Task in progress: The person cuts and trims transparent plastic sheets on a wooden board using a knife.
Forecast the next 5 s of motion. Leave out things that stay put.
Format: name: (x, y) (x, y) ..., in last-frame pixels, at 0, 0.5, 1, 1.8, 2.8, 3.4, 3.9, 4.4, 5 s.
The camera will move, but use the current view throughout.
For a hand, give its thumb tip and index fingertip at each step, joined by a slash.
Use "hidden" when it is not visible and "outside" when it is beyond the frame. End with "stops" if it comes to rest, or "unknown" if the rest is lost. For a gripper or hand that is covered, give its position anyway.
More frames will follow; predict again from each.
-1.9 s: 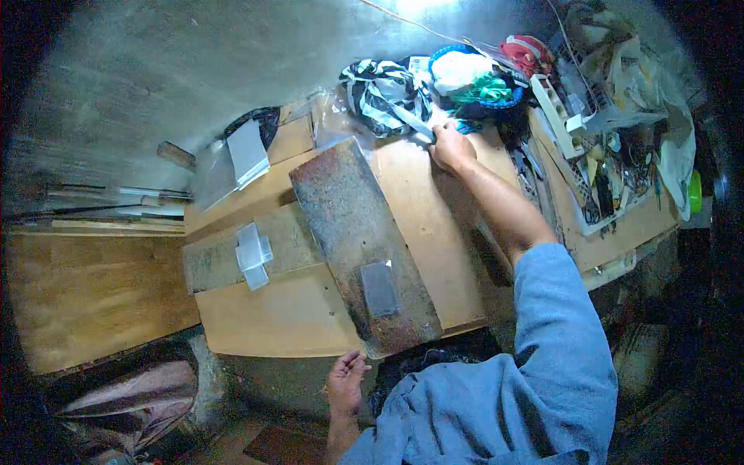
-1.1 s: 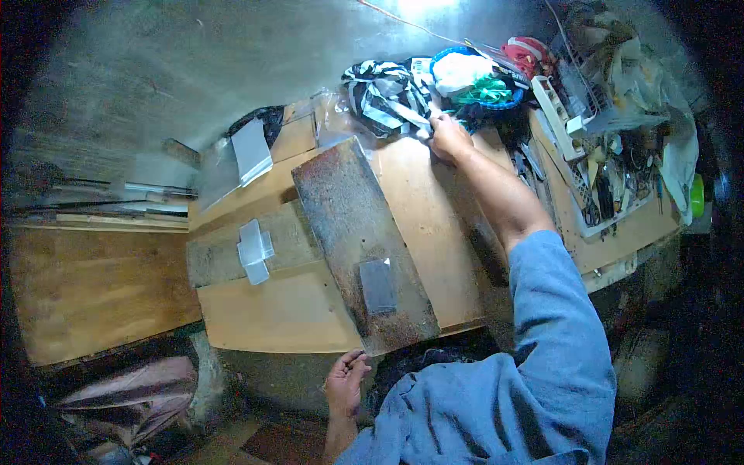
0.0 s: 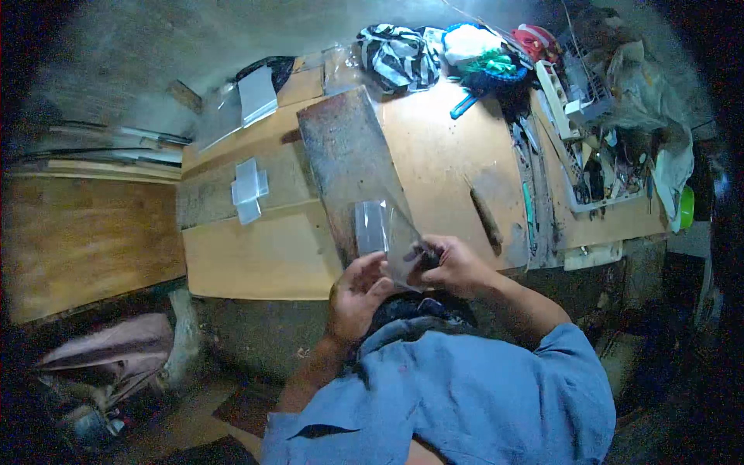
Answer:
knife with dark handle: (414, 235) (423, 248) (420, 256) (427, 264) (421, 266) (395, 272) (393, 278) (394, 317) (384, 316)
transparent plastic sheet: (398, 270) (380, 292) (371, 300) (370, 296) (366, 306) (366, 306) (363, 304) (330, 290) (341, 309)
left hand: (385, 274)/(380, 253) (355, 291)/(356, 290) (349, 303)/(351, 298) (347, 303)/(347, 290) (342, 314)/(344, 314) (359, 314)/(359, 315) (353, 306)/(359, 316) (313, 293)/(324, 303) (339, 321)/(340, 323)
right hand: (416, 276)/(408, 254) (408, 302)/(404, 281) (394, 306)/(397, 293) (393, 303)/(401, 293) (392, 311)/(396, 300) (376, 310)/(376, 307) (375, 309)/(375, 305) (414, 338)/(422, 324) (405, 335)/(421, 323)

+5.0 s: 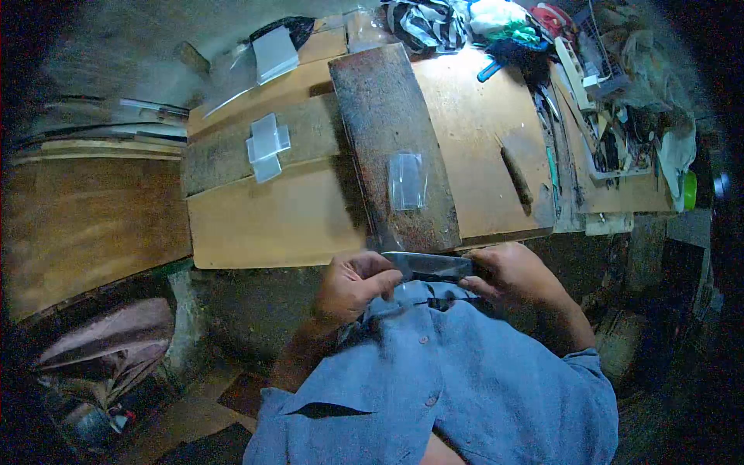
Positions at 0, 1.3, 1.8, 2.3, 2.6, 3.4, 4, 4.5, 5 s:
knife with dark handle: (442, 265) (417, 213) (450, 213) (462, 205) (460, 200) (430, 210) (429, 255) (420, 258) (397, 261)
transparent plastic sheet: (398, 258) (399, 246) (403, 255) (404, 254) (405, 255) (405, 247) (360, 228) (380, 244) (390, 272)
left hand: (396, 272)/(395, 275) (401, 250)/(403, 253) (378, 246)/(383, 248) (366, 243)/(377, 246) (369, 250)/(378, 252) (393, 253)/(398, 256) (330, 233)/(342, 243) (374, 263)/(377, 259) (397, 293)/(396, 297)
right hand: (468, 283)/(481, 270) (412, 277)/(413, 261) (432, 252)/(431, 248) (433, 245)/(436, 241) (432, 249)/(433, 240) (419, 254)/(420, 253) (454, 279)/(457, 266) (445, 279)/(459, 267) (427, 276)/(440, 262)

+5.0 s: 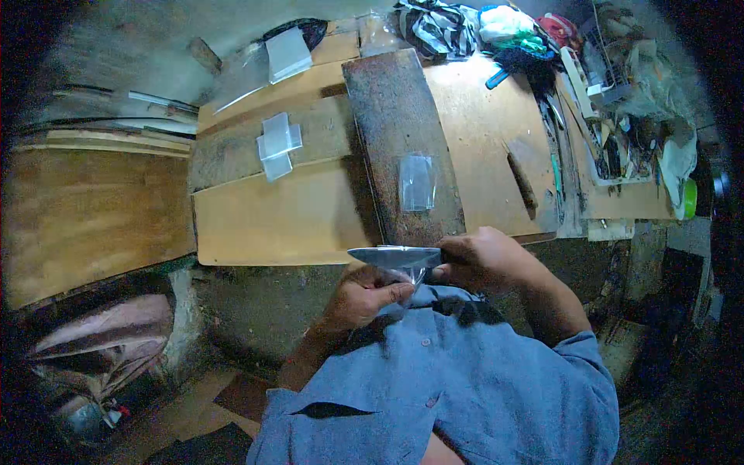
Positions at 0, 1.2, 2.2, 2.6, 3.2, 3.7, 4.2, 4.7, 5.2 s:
knife with dark handle: (409, 257) (437, 128) (478, 47) (503, 66) (522, 160) (511, 182) (519, 182) (533, 180) (524, 188)
transparent plastic sheet: (402, 267) (418, 224) (427, 230) (442, 225) (474, 202) (465, 226) (472, 227) (465, 226) (451, 225)
clear plastic offcut strip: hidden hidden (463, 70) (454, 82) stops
left hand: (409, 289)/(407, 292) (402, 224)/(395, 216) (407, 233)/(400, 230) (417, 225)/(411, 221) (457, 199)/(464, 201) (442, 219)/(449, 226) (452, 233)/(450, 222) (439, 230)/(435, 215) (426, 228)/(420, 216)
right hand: (439, 272)/(451, 259) (436, 156)/(447, 136) (478, 66)/(485, 63) (487, 81)/(490, 81) (509, 200)/(505, 191) (493, 222)/(495, 219) (501, 208)/(498, 211) (514, 186)/(509, 191) (508, 200)/(508, 201)

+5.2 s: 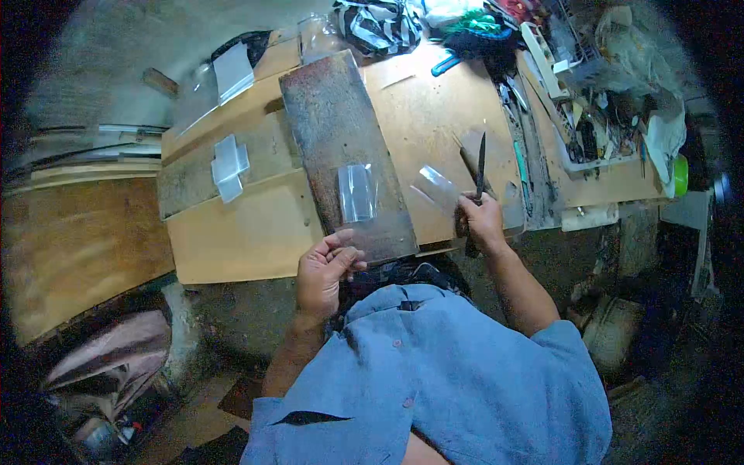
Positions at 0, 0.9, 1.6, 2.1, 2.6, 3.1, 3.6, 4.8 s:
knife with dark handle: (480, 184) (428, 210) (424, 216) (423, 211) (419, 212) (417, 211) (393, 216) (439, 219)
transparent plastic sheet: (381, 241) (378, 250) (368, 269) (353, 256) (351, 253) (349, 254) (352, 260) (360, 263)
clear plastic offcut strip: (439, 183) (422, 195) stops
left hand: (352, 249)/(350, 234) (347, 255)/(350, 248) (335, 284)/(334, 276) (315, 264)/(322, 250) (324, 266)/(325, 259) (322, 266)/(323, 260) (340, 273)/(339, 268) (329, 271)/(326, 255)
right hand: (462, 199)/(463, 199) (406, 253)/(403, 248) (401, 252)/(394, 246) (380, 261)/(385, 231) (379, 262)/(387, 234) (378, 262)/(387, 232) (372, 269)/(375, 249) (394, 265)/(402, 255)

